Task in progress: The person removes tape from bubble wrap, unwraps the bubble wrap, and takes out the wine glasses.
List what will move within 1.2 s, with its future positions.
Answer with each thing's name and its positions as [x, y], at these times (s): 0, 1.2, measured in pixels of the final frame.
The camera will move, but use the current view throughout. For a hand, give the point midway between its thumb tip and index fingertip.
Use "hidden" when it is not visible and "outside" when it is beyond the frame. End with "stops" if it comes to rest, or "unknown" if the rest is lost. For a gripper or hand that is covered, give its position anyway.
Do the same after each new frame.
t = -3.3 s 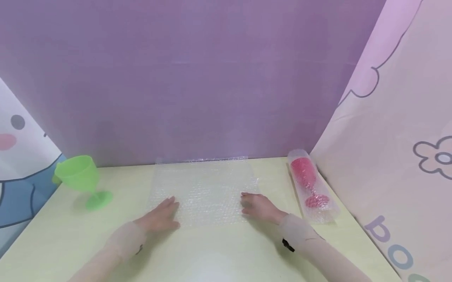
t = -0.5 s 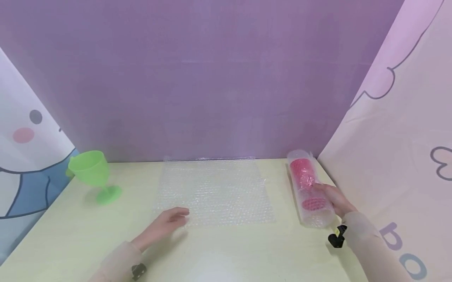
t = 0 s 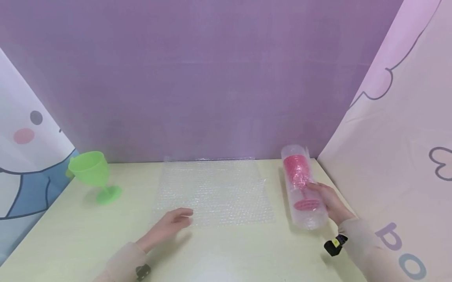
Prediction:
left hand: [190, 216] [220, 205]

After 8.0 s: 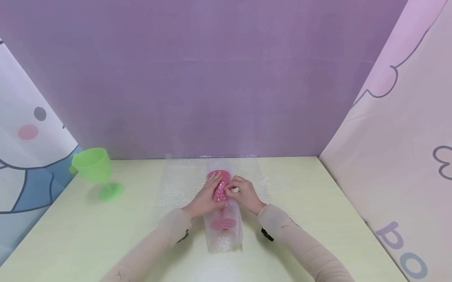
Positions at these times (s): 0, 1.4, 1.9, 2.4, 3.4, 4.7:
right hand: [224, 190] [224, 188] [227, 186] [230, 185] [236, 186] [259, 192]

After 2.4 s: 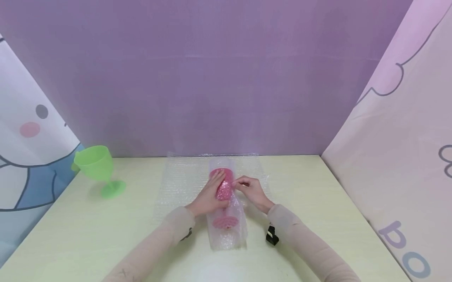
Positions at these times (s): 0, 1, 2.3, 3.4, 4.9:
red plastic wine glass: [224, 194] [224, 194] hidden [225, 194] [211, 194]
right hand: [232, 184] [238, 185] [261, 191] [236, 196] [234, 199]

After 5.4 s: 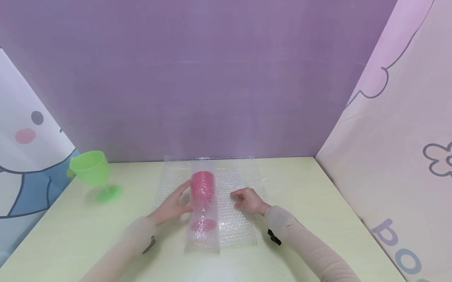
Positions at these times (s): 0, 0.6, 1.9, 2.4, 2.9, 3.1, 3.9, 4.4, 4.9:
clear bubble wrap sheet: [213, 205] [212, 206] [210, 206] [205, 205] [201, 204] [199, 204] [189, 207] [186, 208] [185, 210]
left hand: [193, 193] [204, 219] [187, 216] [167, 218] [157, 211] [154, 209] [122, 200] [112, 208] [107, 218]

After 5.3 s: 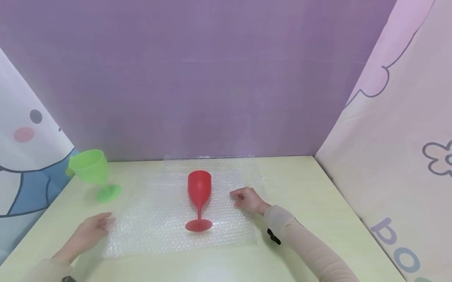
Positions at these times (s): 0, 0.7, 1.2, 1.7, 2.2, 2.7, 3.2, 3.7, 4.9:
red plastic wine glass: [199, 197] [199, 197] [199, 197] [199, 197] [200, 197] [201, 197] [200, 197] [199, 196] [181, 201]
left hand: [107, 222] [122, 199] [172, 187] [194, 187] [197, 182] [199, 186] [199, 186] [201, 185] [180, 186]

